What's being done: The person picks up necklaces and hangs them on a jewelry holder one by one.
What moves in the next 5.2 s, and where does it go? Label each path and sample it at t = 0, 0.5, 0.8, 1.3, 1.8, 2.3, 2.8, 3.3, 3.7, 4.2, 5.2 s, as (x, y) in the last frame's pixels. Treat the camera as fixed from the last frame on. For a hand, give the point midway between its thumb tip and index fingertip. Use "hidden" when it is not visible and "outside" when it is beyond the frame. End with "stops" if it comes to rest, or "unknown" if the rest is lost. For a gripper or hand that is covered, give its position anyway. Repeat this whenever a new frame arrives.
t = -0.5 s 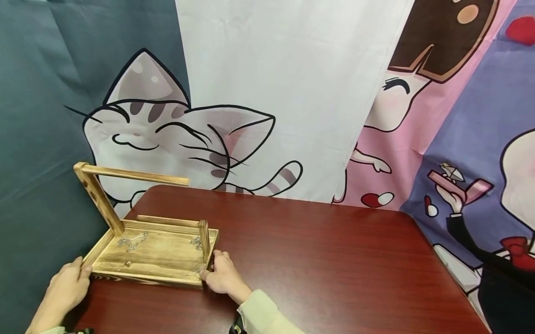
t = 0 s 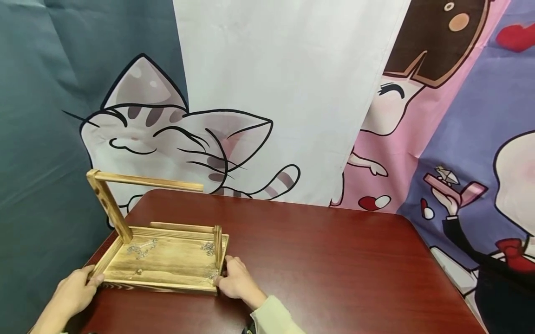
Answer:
wooden jewelry holder with tray: (164, 244) (202, 246) (229, 246) (272, 249) (281, 250) stops
thin fine-chain necklace: (212, 276) (247, 275) (274, 275) (317, 279) (326, 278) (324, 278) hidden hidden hidden (324, 279) (314, 268)
thick silver chain necklace with pendant: (209, 248) (243, 249) (268, 249) (307, 252) (315, 253) stops
right hand: (216, 274) (254, 275) (281, 277) (323, 282) (334, 283) (330, 282) (325, 278) (326, 278) (324, 279) (323, 274) (320, 251)

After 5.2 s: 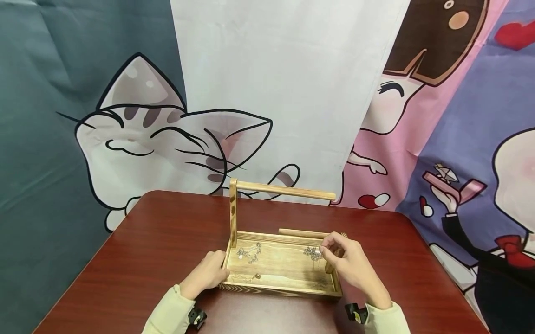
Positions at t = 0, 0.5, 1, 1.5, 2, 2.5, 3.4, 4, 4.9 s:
thin fine-chain necklace: (316, 268) (307, 264) (307, 251) (297, 241) (291, 235) (278, 226) (284, 215) (297, 216) (324, 217)
right hand: (322, 251) (319, 242) (316, 230) (307, 219) (298, 208) (285, 199) (291, 189) (301, 189) (328, 190)

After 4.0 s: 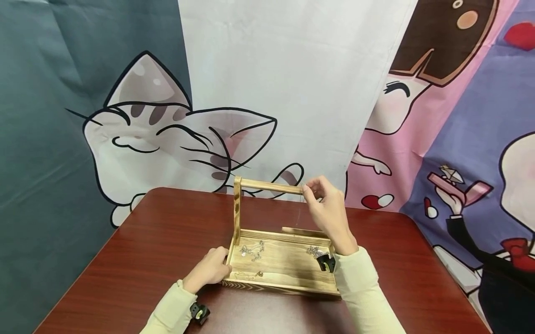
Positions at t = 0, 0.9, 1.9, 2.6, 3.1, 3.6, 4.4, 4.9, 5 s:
thin fine-chain necklace: (300, 215) (328, 217) (337, 214) (326, 213) (303, 213) (275, 210) (248, 209) stops
right hand: (305, 188) (332, 189) (349, 188) (333, 188) (309, 186) (278, 182) (248, 180) stops

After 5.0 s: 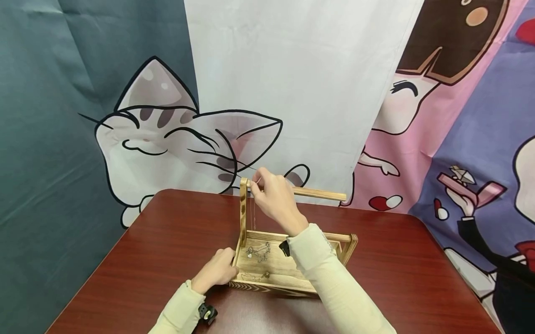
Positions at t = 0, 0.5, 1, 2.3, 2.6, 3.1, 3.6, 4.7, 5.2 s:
thick silver chain necklace with pendant: (322, 254) (322, 254) (322, 254) (322, 254) (322, 254) (320, 253) (319, 254) (303, 255) (294, 260)
right hand: (252, 184) (251, 196) (253, 225) (312, 253) (323, 258) (323, 260) (319, 262) (303, 248) (290, 256)

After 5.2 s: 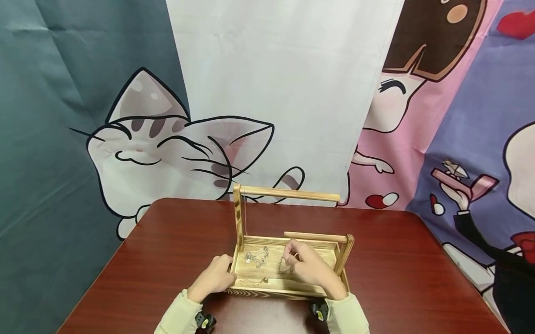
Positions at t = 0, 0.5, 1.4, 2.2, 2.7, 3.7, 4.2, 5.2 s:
thick silver chain necklace with pendant: (285, 263) (288, 262) (284, 242) (279, 230) (276, 225) (318, 215) (333, 220) (331, 219)
right hand: (286, 259) (283, 247) (286, 205) (280, 184) (282, 185) (329, 180) (347, 181) (343, 182)

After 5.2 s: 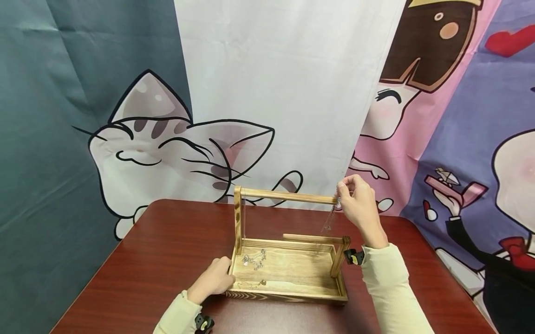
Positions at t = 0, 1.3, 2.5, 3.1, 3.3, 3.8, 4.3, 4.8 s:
thick silver chain necklace with pendant: (329, 221) (293, 222) (257, 225) stops
right hand: (341, 185) (301, 186) (259, 186) (256, 192) (258, 195) (259, 229) (263, 260) (268, 265)

